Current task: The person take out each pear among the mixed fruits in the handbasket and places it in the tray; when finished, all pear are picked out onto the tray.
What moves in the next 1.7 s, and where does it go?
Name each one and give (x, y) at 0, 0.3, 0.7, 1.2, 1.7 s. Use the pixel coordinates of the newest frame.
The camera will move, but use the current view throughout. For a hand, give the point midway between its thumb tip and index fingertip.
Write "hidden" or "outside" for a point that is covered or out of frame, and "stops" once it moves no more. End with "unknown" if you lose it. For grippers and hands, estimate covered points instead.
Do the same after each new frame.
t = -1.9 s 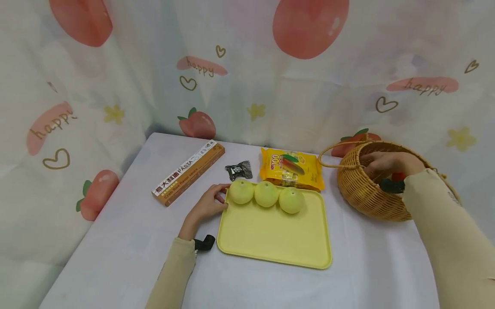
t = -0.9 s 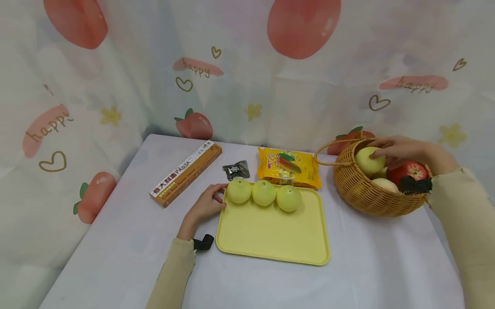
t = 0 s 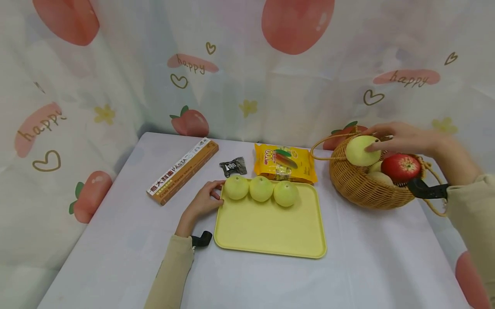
yellow-green pear: (363, 151) (349, 160) (324, 182) (312, 194) (311, 193)
right hand: (371, 143) (355, 154) (329, 175) (318, 187) (316, 186)

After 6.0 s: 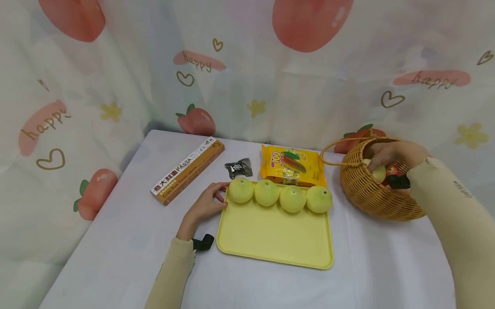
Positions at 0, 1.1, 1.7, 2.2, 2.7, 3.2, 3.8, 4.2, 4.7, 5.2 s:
yellow-green pear: hidden (396, 159) (356, 174) (304, 192) (265, 208) (250, 212) (239, 217) stops

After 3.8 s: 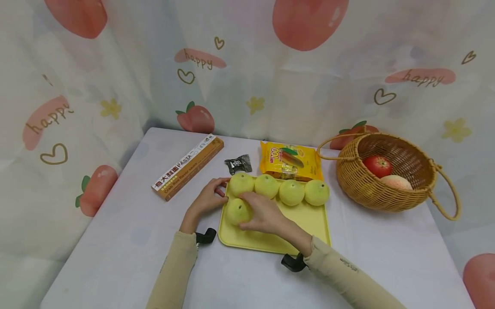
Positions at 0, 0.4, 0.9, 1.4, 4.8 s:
right hand: (247, 211) (247, 209) (248, 205) (274, 187) unknown

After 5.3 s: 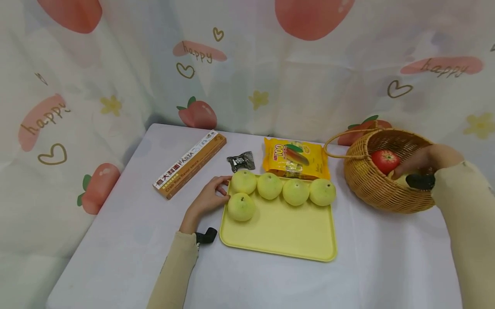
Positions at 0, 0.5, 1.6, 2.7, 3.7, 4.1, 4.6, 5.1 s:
yellow-green pear: hidden (401, 165) (392, 148) (339, 167) (292, 189) (277, 197) (268, 210) (267, 211)

